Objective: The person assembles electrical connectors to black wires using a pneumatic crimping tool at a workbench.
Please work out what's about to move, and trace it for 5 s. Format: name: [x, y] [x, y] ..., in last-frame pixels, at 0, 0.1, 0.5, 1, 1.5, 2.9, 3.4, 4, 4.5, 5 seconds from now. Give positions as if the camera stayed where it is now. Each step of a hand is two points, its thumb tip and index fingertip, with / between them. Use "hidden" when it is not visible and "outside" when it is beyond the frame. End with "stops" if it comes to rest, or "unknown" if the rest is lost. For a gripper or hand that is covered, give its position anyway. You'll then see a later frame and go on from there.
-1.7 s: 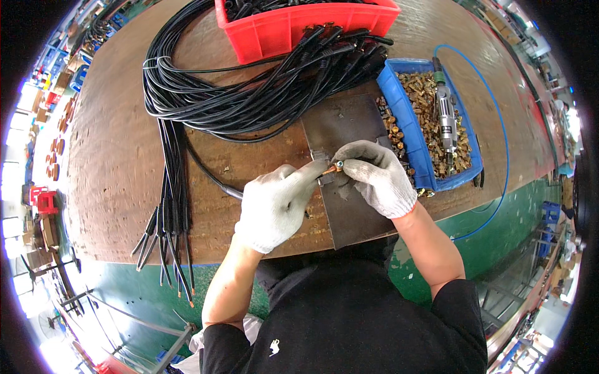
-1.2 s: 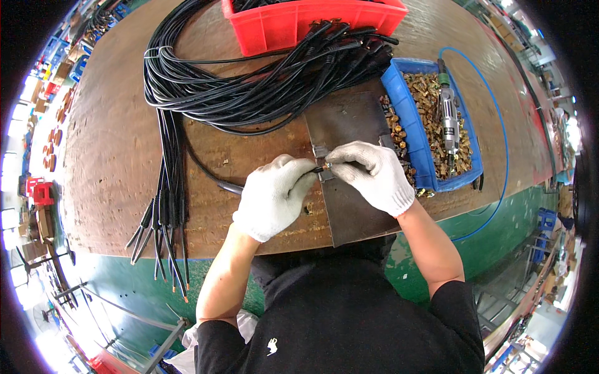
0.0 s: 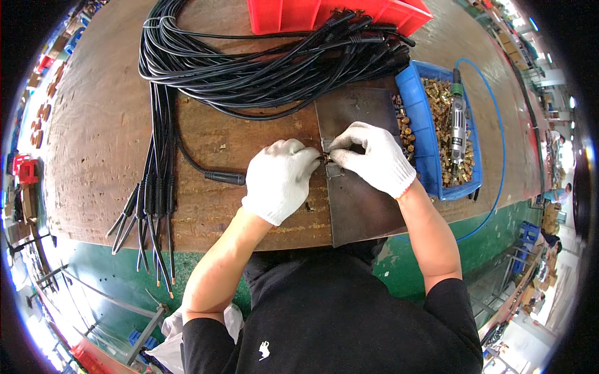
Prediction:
pneumatic screwdriver with green collar: [458, 122] [458, 122] [459, 115] [498, 137] [453, 123] [409, 111] [438, 123] [457, 114] [457, 120] [457, 120]
small brass connector: [327, 157] [328, 158] [332, 158] [334, 157] [331, 157] [326, 158] [329, 155] [338, 177] [343, 171] [346, 171]
left hand: [314, 164]/[315, 155] [313, 164]/[314, 156] [312, 163]/[312, 156] [313, 163]/[313, 156] [311, 163]/[312, 157] [309, 161]/[312, 157] [310, 160]/[310, 154] [309, 184]/[315, 171] [317, 184]/[322, 170] [328, 187]/[329, 175]
right hand: [338, 155]/[337, 149] [338, 156]/[336, 150] [441, 122]/[459, 106] [500, 121]/[494, 110] [415, 117]/[416, 90] [326, 139]/[344, 122] [362, 126]/[359, 99] [446, 108]/[454, 111] [372, 159]/[365, 143] [354, 166]/[343, 163]

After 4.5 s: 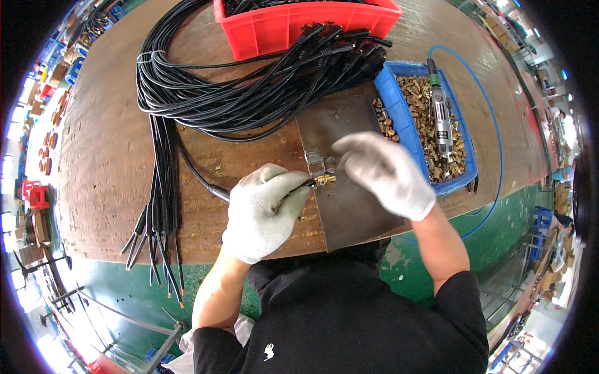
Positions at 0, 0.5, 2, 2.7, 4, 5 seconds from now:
black cable with sleeve: [220, 193] [217, 190] [265, 191] [262, 201] [301, 177] [284, 110]
small brass connector: [326, 179] [328, 178] [332, 184] [309, 201] [323, 173] hidden
left hand: [302, 193]/[306, 180] [311, 195]/[310, 183] [268, 202]/[266, 171] [271, 209]/[268, 177] [299, 196]/[304, 162] [304, 83]/[309, 116]
right hand: [351, 164]/[344, 150] [336, 173]/[325, 171] [341, 189]/[335, 178] [317, 212]/[319, 195] [333, 175]/[329, 165] [328, 90]/[305, 94]

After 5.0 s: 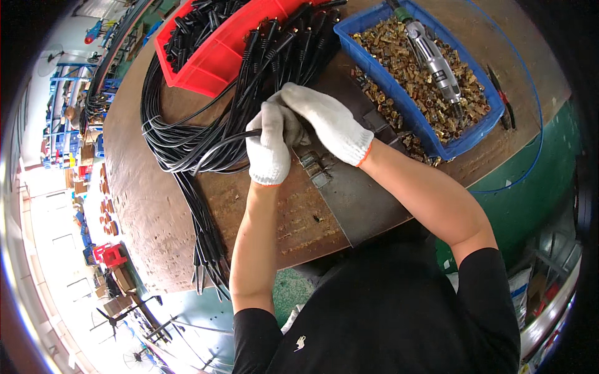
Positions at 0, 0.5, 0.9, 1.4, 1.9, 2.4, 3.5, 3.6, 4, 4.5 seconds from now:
black cable with sleeve: [257, 134] [260, 142] [264, 145] [279, 188] [283, 196] [278, 207] hidden hidden hidden hidden
small brass connector: hidden hidden hidden [302, 188] [295, 206] [300, 237] hidden hidden hidden hidden
black cable with sleeve: hidden hidden hidden hidden hidden hidden [218, 259] [216, 256] [220, 256] [234, 182]
left hand: [260, 101]/[288, 123] [277, 123]/[287, 112] [275, 121]/[287, 115] [227, 169]/[270, 158] [251, 166]/[285, 160] [233, 174]/[278, 157] [235, 263]/[226, 264] [233, 262]/[223, 262] [227, 262]/[227, 265] [286, 184]/[284, 189]
right hand: [283, 97]/[273, 106] [264, 128]/[266, 132] [266, 132]/[263, 135] [296, 212]/[283, 170] [292, 218]/[276, 194] [303, 235]/[271, 224] [294, 144]/[288, 140] [299, 149]/[292, 145] [307, 164]/[298, 160] [310, 207]/[299, 184]

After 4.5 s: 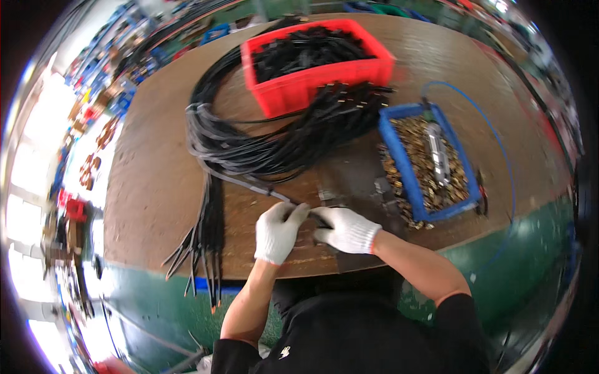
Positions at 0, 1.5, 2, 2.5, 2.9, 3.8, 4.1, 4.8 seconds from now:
black cable with sleeve: [260, 189] [246, 215] [244, 219] stops
small brass connector: hidden hidden hidden [378, 184] [336, 198] [335, 199] [335, 198] [331, 203]
left hand: [302, 207]/[297, 212] [310, 216]/[319, 201] [307, 216]/[316, 201] [304, 219]/[313, 204] [305, 216]/[313, 197] [309, 215]/[316, 196] [309, 214]/[317, 196] [310, 218]/[316, 201]
right hand: [313, 232]/[309, 213] [420, 170]/[418, 164] [424, 166]/[420, 161] [381, 190]/[379, 179] [345, 199]/[338, 190] [343, 199]/[336, 190] [344, 199]/[337, 190] [336, 206]/[332, 197]

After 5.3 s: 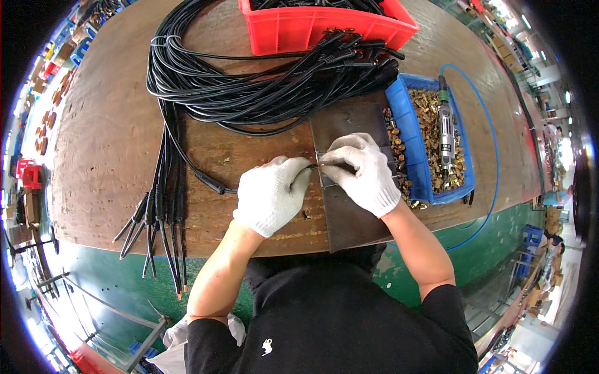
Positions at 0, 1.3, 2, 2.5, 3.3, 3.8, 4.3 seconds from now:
pneumatic screwdriver with green collar: [446, 126] [446, 126] [494, 142] [409, 122] [380, 119] [383, 121] [470, 116]
right hand: [327, 170]/[327, 160] [361, 148]/[359, 138] [495, 126]/[486, 113] [364, 127]/[364, 102] [315, 154]/[330, 133] [319, 150]/[332, 131] [459, 91]/[444, 84]

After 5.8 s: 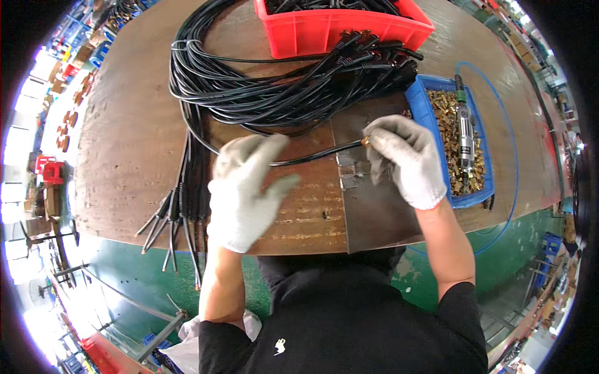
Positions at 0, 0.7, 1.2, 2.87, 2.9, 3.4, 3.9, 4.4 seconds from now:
black cable with sleeve: [271, 164] [280, 170] [290, 183] [332, 156] [328, 149] [327, 109] [320, 125] [324, 124]
small brass connector: [366, 141] [342, 185] [328, 217] hidden hidden hidden hidden hidden
left hand: [282, 178]/[280, 142] [278, 179]/[280, 149] [287, 190]/[289, 158] [326, 168]/[349, 113] [325, 159]/[347, 105] [305, 65]/[332, 111] [345, 111]/[347, 119] [350, 111]/[356, 114]
right hand: [376, 132]/[365, 133] [346, 209]/[348, 191] [332, 243]/[331, 234] [349, 149]/[342, 141] [349, 138]/[341, 134] [367, 98]/[352, 104] [345, 103]/[321, 110] [341, 110]/[330, 113]

